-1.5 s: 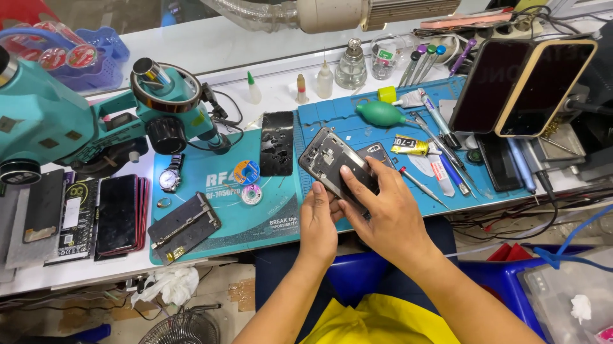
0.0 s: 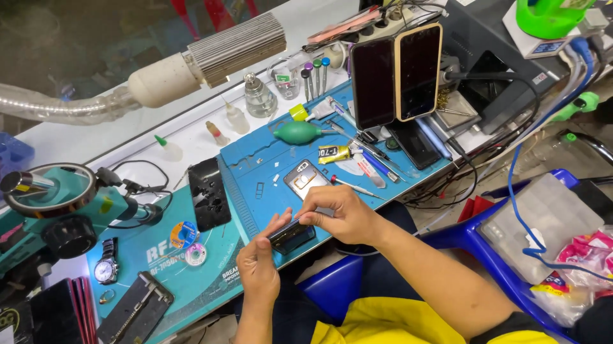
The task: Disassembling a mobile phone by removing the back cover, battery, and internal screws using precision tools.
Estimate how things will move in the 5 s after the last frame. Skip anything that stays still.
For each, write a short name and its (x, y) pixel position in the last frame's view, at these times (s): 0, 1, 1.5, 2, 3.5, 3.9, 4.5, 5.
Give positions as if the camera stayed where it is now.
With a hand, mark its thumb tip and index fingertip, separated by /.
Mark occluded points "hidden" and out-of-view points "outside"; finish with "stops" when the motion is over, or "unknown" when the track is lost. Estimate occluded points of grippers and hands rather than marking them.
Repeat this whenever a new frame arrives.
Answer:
black phone body with open back: (290, 234) (258, 224) (283, 230) (285, 231) (254, 237) (274, 235) (252, 235) (249, 231)
left hand: (264, 240)/(288, 222) (230, 235)/(245, 219) (258, 261)/(262, 252) (266, 227)/(279, 227) (222, 222)/(219, 235) (289, 226)/(267, 217) (246, 229)/(245, 224) (258, 225)/(243, 223)
right hand: (300, 219)/(301, 223) (304, 226)/(297, 237) (311, 225)/(301, 224) (294, 230)/(285, 222) (287, 238)/(281, 236) (285, 245)/(277, 231) (284, 254)/(267, 242) (271, 230)/(271, 235)

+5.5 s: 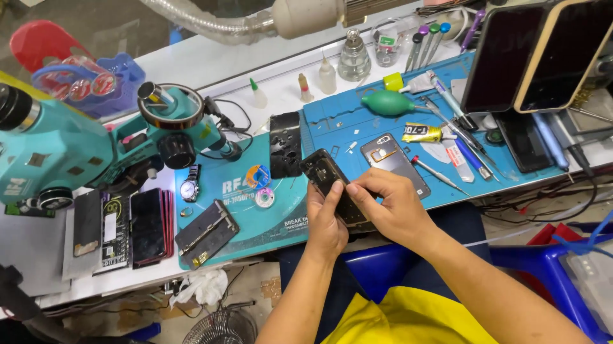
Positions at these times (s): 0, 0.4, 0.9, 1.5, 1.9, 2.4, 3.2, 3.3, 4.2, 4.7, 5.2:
black phone body with open back: (335, 187) (339, 192) (324, 184) (351, 203) (337, 200) (322, 194) (333, 196) (328, 191) (335, 189) (324, 181) (325, 181)
left hand: (338, 183)/(328, 175) (370, 203)/(337, 180) (330, 173)/(317, 171) (372, 213)/(345, 180) (338, 188)/(328, 184) (317, 181)/(316, 186) (352, 192)/(330, 186) (349, 188)/(328, 183) (331, 199)/(332, 153) (318, 183)/(314, 179) (323, 189)/(318, 184)
right hand: (349, 181)/(343, 192) (353, 179)/(343, 186) (353, 197)/(347, 193) (367, 185)/(371, 194) (345, 181)/(338, 180) (340, 213)/(337, 205) (355, 205)/(357, 213) (352, 202)/(352, 209) (365, 191)/(356, 209) (350, 192)/(353, 174) (347, 191)/(348, 176)

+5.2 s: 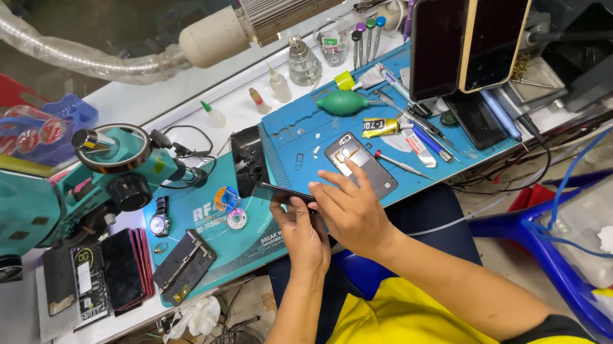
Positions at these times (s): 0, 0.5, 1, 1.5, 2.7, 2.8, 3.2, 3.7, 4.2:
black phone body with open back: (290, 194) (288, 199) (278, 220) (280, 208) (290, 230) (292, 233) (293, 236) (285, 223) (298, 190)
left hand: (291, 201)/(287, 196) (257, 197)/(275, 172) (257, 217)/(275, 167) (265, 208)/(268, 183) (292, 226)/(279, 227) (298, 228)/(282, 228) (305, 237)/(284, 231) (311, 221)/(280, 219) (296, 185)/(269, 164)
right hand: (310, 202)/(309, 187) (328, 208)/(315, 204) (293, 250)/(294, 229) (307, 217)/(300, 218) (335, 195)/(332, 203) (338, 196)/(334, 206) (338, 201)/(335, 212) (337, 201)/(325, 206) (332, 198)/(321, 189)

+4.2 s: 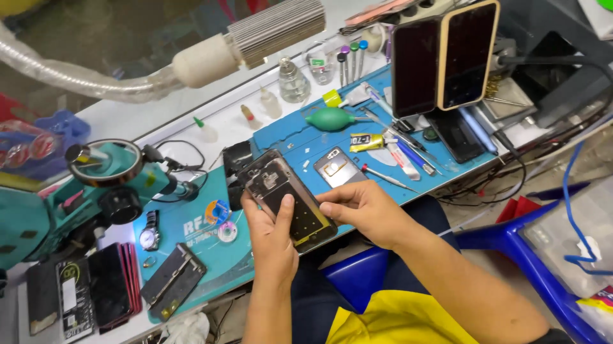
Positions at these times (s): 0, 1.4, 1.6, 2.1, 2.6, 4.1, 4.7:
black phone body with open back: (287, 201) (293, 201) (290, 201) (283, 201) (285, 208) (302, 207) (302, 214)
left hand: (285, 196)/(259, 176) (299, 200)/(270, 184) (295, 201)/(267, 186) (303, 193)/(270, 180) (308, 198)/(280, 193) (306, 198)/(288, 178) (308, 201)/(296, 188)
right hand: (321, 208)/(310, 200) (316, 206)/(319, 202) (311, 207)/(328, 205) (309, 207)/(311, 202) (314, 212)/(309, 218) (316, 197)/(315, 198) (316, 211)/(310, 204)

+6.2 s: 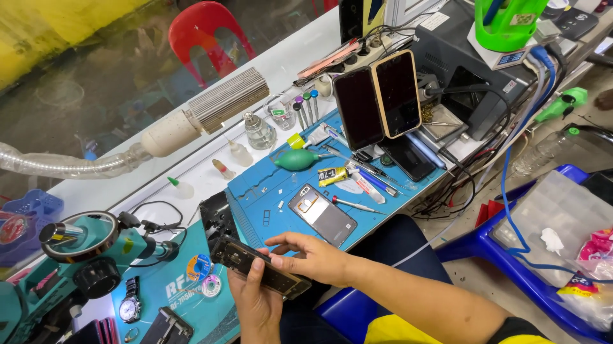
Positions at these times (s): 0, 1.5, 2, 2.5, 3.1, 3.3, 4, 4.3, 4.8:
black phone body with open back: (261, 269) (256, 220) (260, 236) (267, 237) (273, 248) (276, 249) (264, 259) (261, 262) (263, 253)
right hand: (274, 259)/(265, 245) (290, 253)/(271, 236) (288, 269)/(269, 237) (288, 260)/(273, 231) (286, 238)/(281, 245) (286, 248)/(285, 248) (280, 265)/(285, 246) (284, 266)/(289, 255) (331, 239)/(343, 204)

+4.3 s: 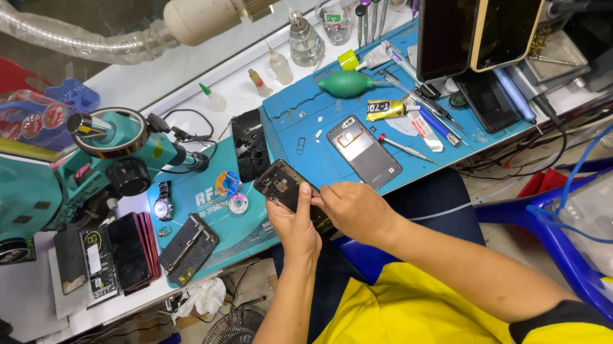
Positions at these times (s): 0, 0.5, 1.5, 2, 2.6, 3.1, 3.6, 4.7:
black phone body with open back: (292, 194) (295, 185) (304, 179) (293, 193) (303, 206) (274, 210) (271, 204) (294, 193)
gray phone back cover: (364, 152) (361, 158) (319, 165) (339, 156) (335, 166) stops
yellow T-7000 glue tube: (386, 109) (386, 109) (386, 109) (386, 109) (377, 113) (371, 128) (379, 130) (379, 130)
small black SIM tray: (301, 145) (301, 145) (301, 145) (301, 145) (301, 145) (301, 145) (294, 154) (302, 182)
left hand: (306, 189)/(287, 182) (300, 189)/(283, 177) (344, 180)/(311, 159) (306, 182)/(286, 176) (309, 199)/(308, 175) (264, 207)/(276, 184) (267, 209)/(264, 187) (272, 190)/(294, 179)
right hand: (317, 203)/(323, 193) (370, 183)/(391, 147) (343, 186)/(330, 170) (361, 157)/(360, 132) (380, 133)/(387, 120) (367, 134)/(371, 127) (298, 151)/(299, 145) (313, 192)/(315, 186)

